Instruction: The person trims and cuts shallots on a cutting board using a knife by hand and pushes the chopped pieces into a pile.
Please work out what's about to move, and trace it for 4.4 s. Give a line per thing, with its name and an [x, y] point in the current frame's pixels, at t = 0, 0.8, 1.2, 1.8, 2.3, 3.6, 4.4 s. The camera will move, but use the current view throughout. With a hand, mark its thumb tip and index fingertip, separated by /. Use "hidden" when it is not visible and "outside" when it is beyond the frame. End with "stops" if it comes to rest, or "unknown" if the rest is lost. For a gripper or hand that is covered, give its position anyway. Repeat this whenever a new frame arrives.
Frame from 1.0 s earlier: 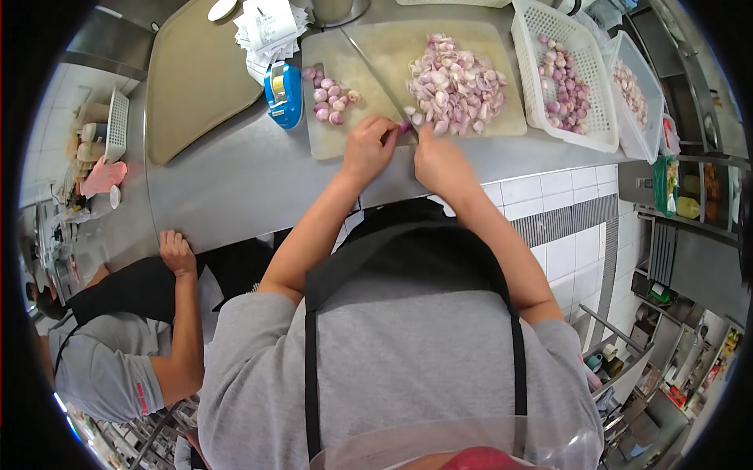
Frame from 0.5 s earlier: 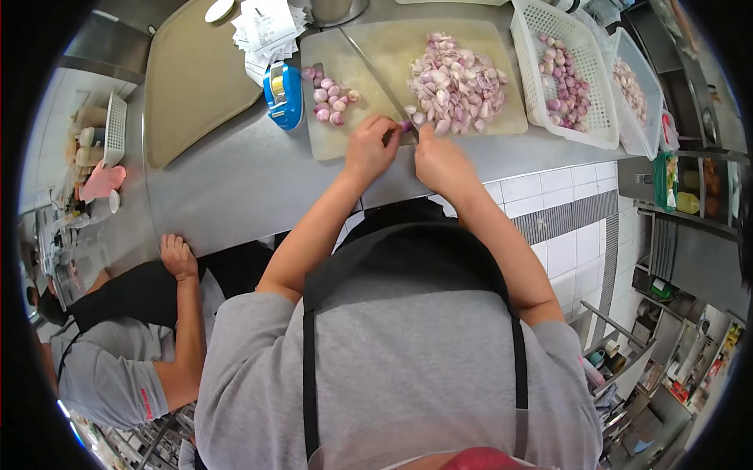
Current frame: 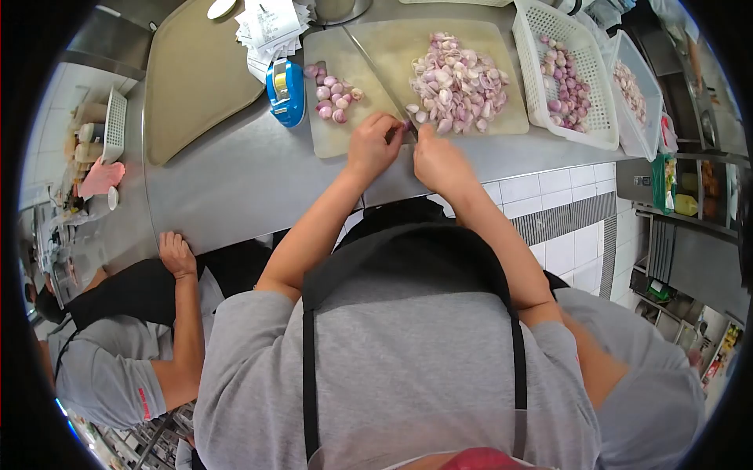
long knife with yellow handle: [402, 112] [403, 114] [417, 112] [410, 118] [404, 116] [430, 105] [417, 119]
left hand: [401, 124]/[398, 123] [400, 125]/[397, 122] [397, 125]/[404, 118] [401, 120]/[399, 122] [401, 121]/[399, 122] [380, 92]/[380, 83] [391, 117]/[387, 114]
right hand: [425, 146]/[428, 136] [422, 143]/[425, 135] [431, 136]/[436, 134] [427, 148]/[429, 139] [426, 148]/[427, 137] [439, 130]/[446, 128] [432, 142]/[439, 139]

